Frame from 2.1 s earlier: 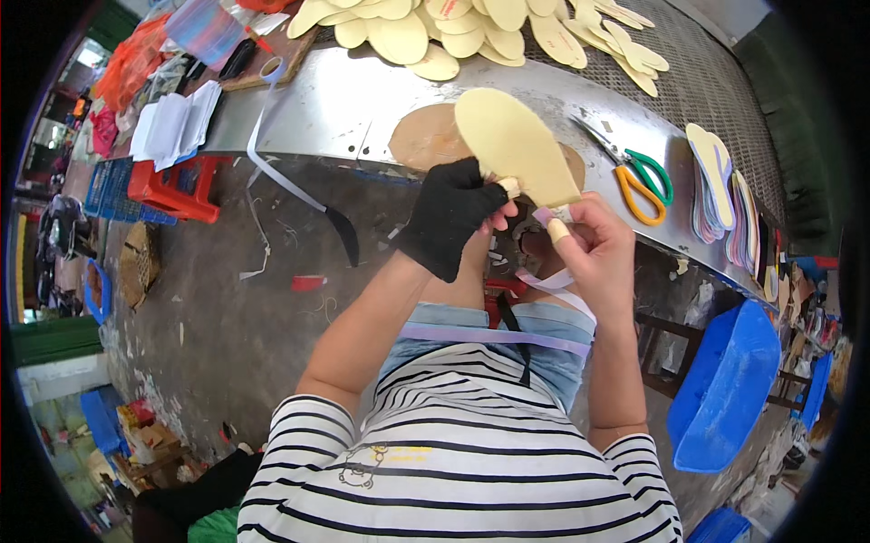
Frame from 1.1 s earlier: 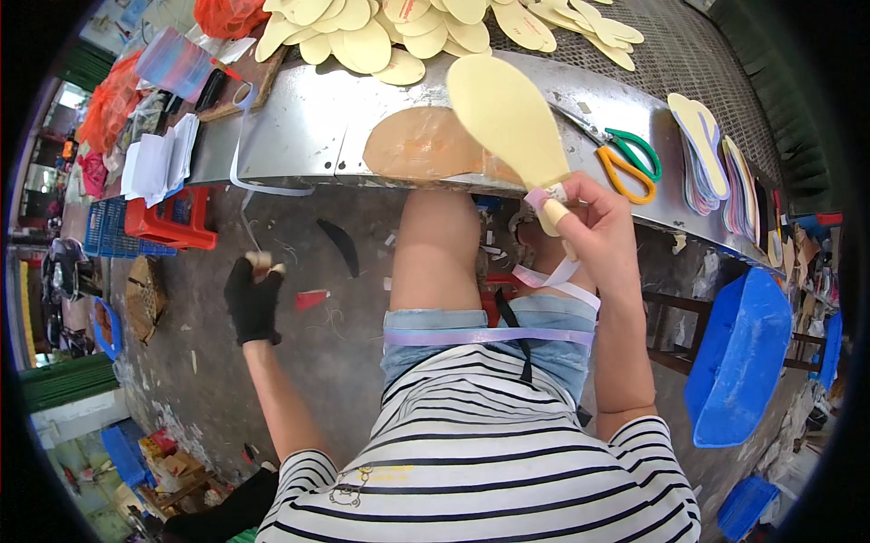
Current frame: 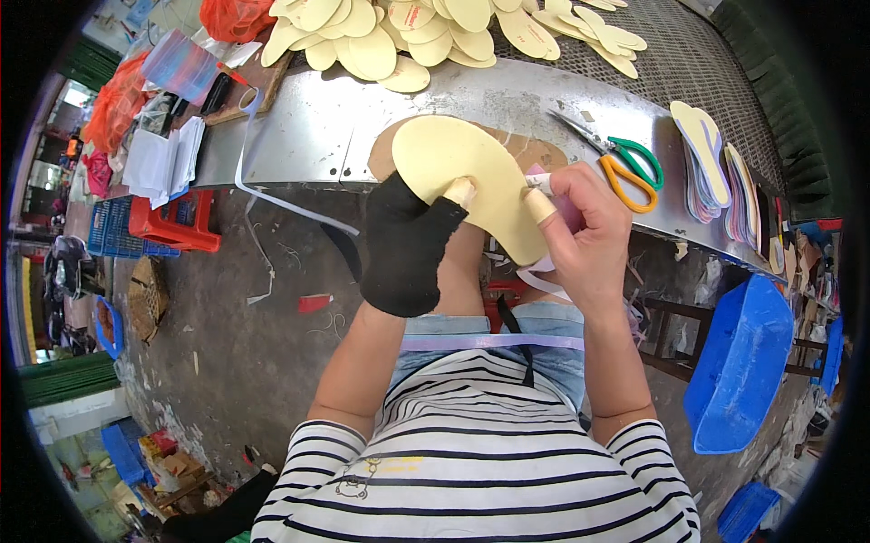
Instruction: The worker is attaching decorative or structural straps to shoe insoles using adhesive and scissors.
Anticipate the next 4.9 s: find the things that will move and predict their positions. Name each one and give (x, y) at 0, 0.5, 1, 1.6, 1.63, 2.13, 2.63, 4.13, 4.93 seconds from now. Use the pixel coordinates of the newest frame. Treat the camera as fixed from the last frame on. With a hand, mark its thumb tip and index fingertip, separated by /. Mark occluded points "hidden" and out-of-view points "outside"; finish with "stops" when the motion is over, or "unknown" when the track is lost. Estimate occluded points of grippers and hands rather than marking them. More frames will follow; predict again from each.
pale yellow insole: (476, 179) (442, 185) (474, 190) (468, 197) (468, 194) (450, 190) (455, 157) (487, 205) (467, 253)
pink ribbon strap: (540, 181) (570, 174) (525, 179) (505, 182) (506, 180) (494, 180) (495, 152) (494, 214) (535, 221)
left hand: (461, 191)/(455, 159) (421, 187)/(415, 157) (468, 209)/(461, 175) (487, 193)/(487, 162) (489, 187)/(490, 157) (455, 151)/(457, 121) (476, 158)/(488, 140) (470, 217)/(457, 164) (482, 249)/(494, 234)
right hand: (542, 201)/(545, 188) (577, 185)/(568, 172) (536, 179)/(529, 172) (514, 193)/(518, 189) (510, 192)/(513, 187) (519, 211)/(532, 210) (499, 196)/(497, 189) (520, 226)/(527, 222) (577, 239)/(583, 223)

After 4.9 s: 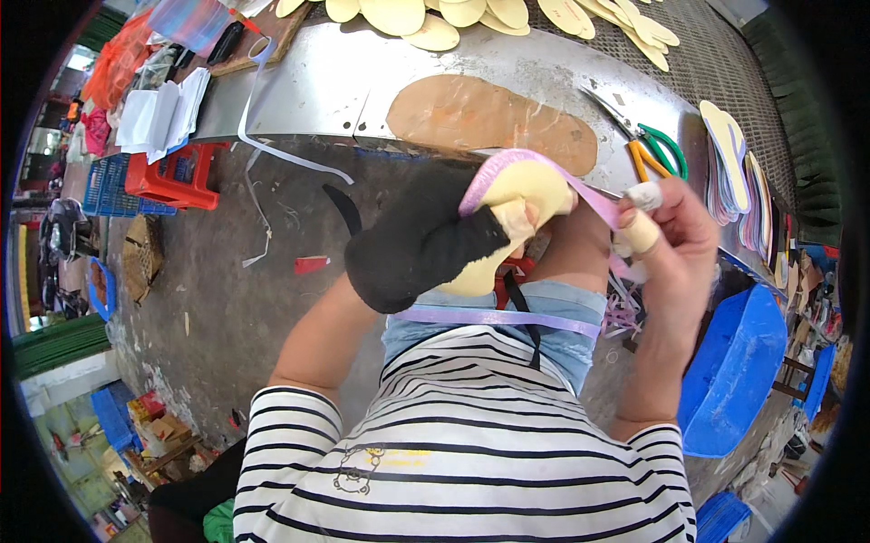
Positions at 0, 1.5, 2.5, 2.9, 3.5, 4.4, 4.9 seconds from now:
pale yellow insole: (510, 217) (518, 183) (447, 128) (410, 200) (483, 196) (467, 206) (489, 157)
green and orange scissors: (640, 141) (640, 141) (640, 141) (640, 141) (642, 147) (563, 251) (630, 139)
pink ribbon strap: (585, 193) (546, 164) (513, 157) (492, 248) (518, 160) (509, 183) (585, 247)
left hand: (531, 214)/(537, 201) (558, 134)/(562, 127) (468, 112)/(486, 99) (408, 171)/(415, 195) (452, 139)/(481, 140) (454, 145)/(499, 143) (503, 150)/(506, 147)
right hand: (623, 219)/(630, 203) (561, 185)/(563, 184) (543, 179)/(540, 174) (615, 148)/(611, 138) (663, 171)/(671, 157) (561, 283)/(590, 259) (568, 205)/(577, 200)

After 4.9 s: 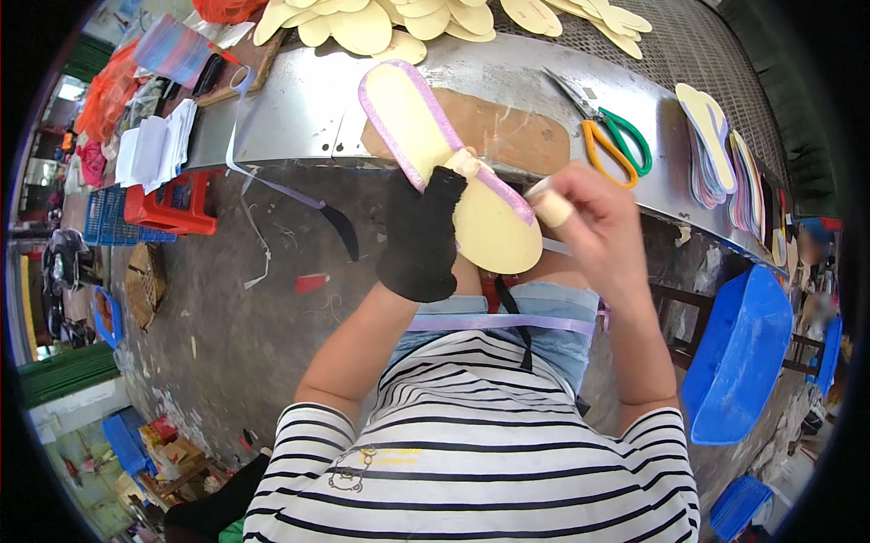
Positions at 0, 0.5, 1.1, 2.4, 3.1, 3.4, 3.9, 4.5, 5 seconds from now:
pale yellow insole: (451, 166) (488, 169) (506, 227) (518, 213) (499, 204) (753, 125) (750, 168) stops
pink ribbon strap: (555, 246) (555, 243) (555, 240) hidden hidden (559, 240) (561, 235) (550, 148) (560, 168)
left hand: (463, 158)/(468, 154) (500, 173)/(501, 170) (517, 142)/(521, 153) (510, 149)/(514, 155) (494, 180)/(510, 164) (483, 174)/(499, 150) (491, 190)/(494, 178) (536, 160)/(538, 162) outside
right hand: (535, 205)/(546, 199) (518, 227)/(537, 223) (543, 176)/(548, 190) (545, 165)/(542, 184) (555, 182)/(563, 153) (764, 173)/(760, 165) (745, 187)/(767, 179) (560, 154)/(553, 136) (590, 100)/(583, 101)

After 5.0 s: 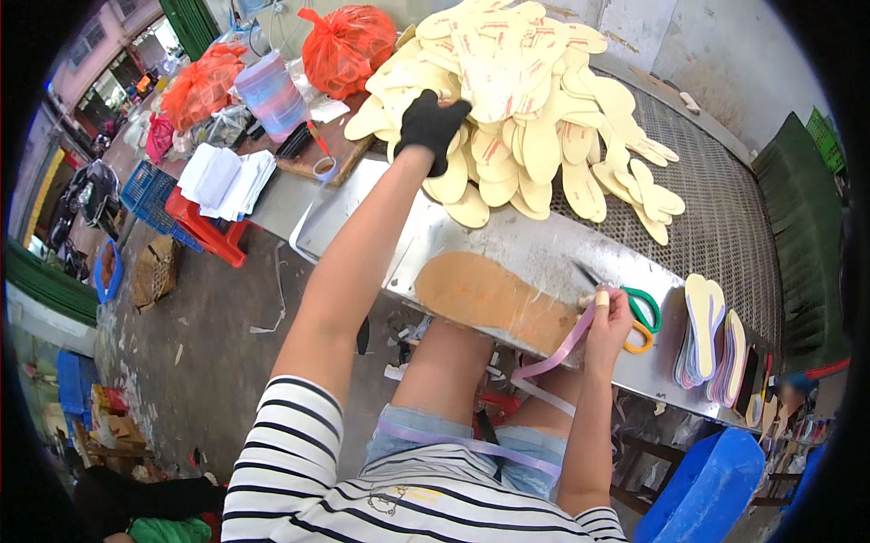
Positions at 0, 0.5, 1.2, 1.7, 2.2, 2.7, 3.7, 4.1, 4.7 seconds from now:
pale yellow insole: hidden hidden hidden hidden (533, 254) (534, 298) (806, 434) (541, 343) (501, 374)
pink ribbon strap: (564, 348) (566, 343) (573, 342) (572, 345) (571, 382) (537, 387) (657, 491) (564, 444) (557, 386)
bunch of pale yellow insoles: (492, 65) (500, 102) (488, 206) (485, 208) (471, 209) (491, 214) (502, 241) (478, 290) (478, 290)
left hand: (464, 104)/(451, 104) (462, 120)/(460, 111) (402, 207)/(416, 190) (532, 292)/(536, 271) (501, 315)/(499, 284) (540, 260)/(542, 245) (527, 269)/(512, 258) (513, 350)/(529, 316) (503, 363)/(512, 343)
right hand: (605, 294)/(600, 293) (597, 292)/(593, 300) (616, 293)/(611, 290) (618, 231)/(610, 230) (585, 263)/(582, 257) (560, 320)/(562, 316) (751, 497)/(756, 483) (585, 406)/(584, 400) (543, 387)/(554, 364)

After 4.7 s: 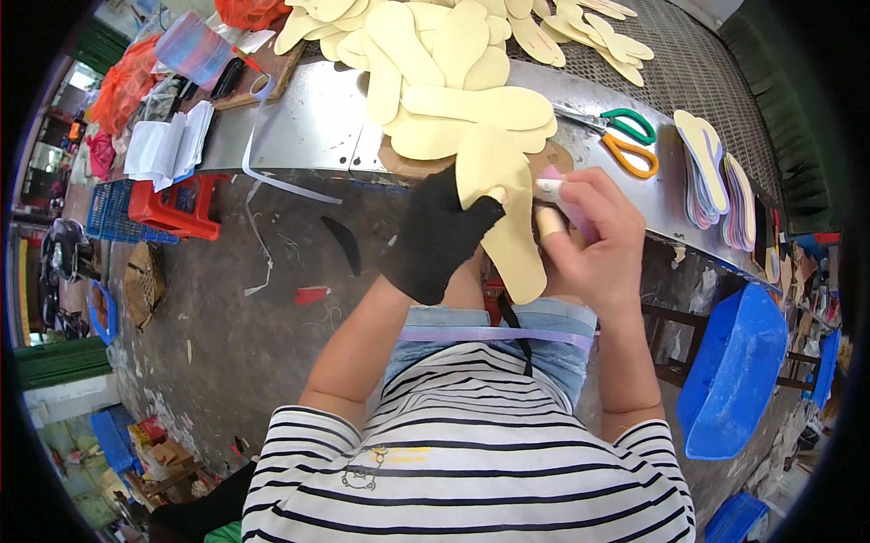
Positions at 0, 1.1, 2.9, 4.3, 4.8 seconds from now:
pale yellow insole: (500, 210) (351, 211) (495, 200) (419, 110) (458, 114)
pink ribbon strap: (571, 210) (567, 273) (538, 153) (484, 164) (511, 195)
left hand: (499, 195)/(503, 173) (313, 134)/(353, 102) (514, 163)/(518, 134) (461, 112)/(452, 82) (498, 135)/(491, 118)
right hand: (555, 216)/(560, 182) (549, 213)/(547, 221) (535, 173)/(531, 177) (508, 189)/(504, 186) (500, 190)/(505, 188)

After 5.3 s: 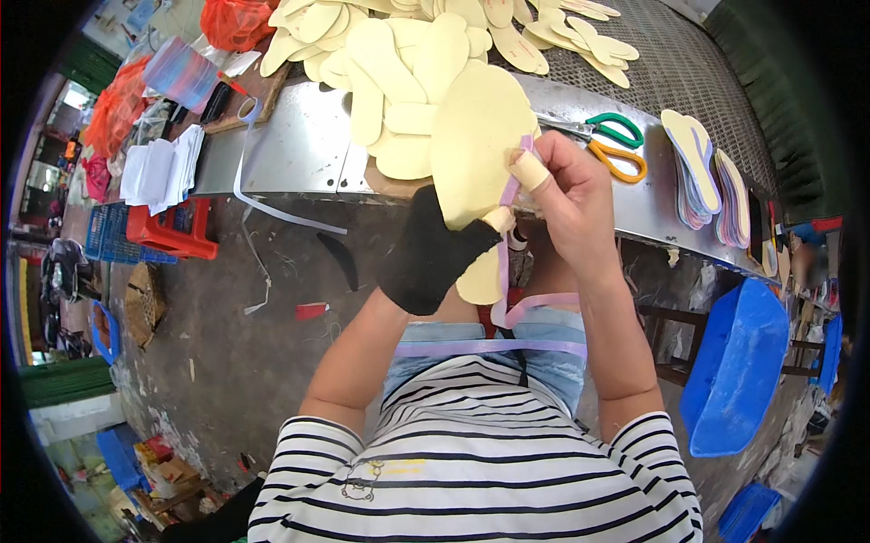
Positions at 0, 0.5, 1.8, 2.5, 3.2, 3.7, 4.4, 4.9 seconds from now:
pale yellow insole: (480, 176) (422, 159) (399, 314) (444, 268) (448, 285) (442, 285) (461, 247) (445, 201)
pink ribbon strap: (507, 210) (481, 189) (515, 232) (483, 220) (511, 238) (531, 228) (508, 213) (492, 197)
left hand: (504, 212)/(500, 178) (424, 155)/(413, 132) (438, 298)/(435, 280) (431, 224)/(452, 206) (452, 249)/(472, 238) (465, 255)/(468, 240) (474, 193)/(477, 175) (474, 192)/(477, 167)
right hand: (516, 164)/(517, 173) (498, 238)/(495, 217) (603, 184)/(590, 159) (505, 255)/(515, 248) (547, 264)/(551, 249) (567, 236)/(571, 224) (494, 229)/(496, 223) (483, 215)/(485, 209)

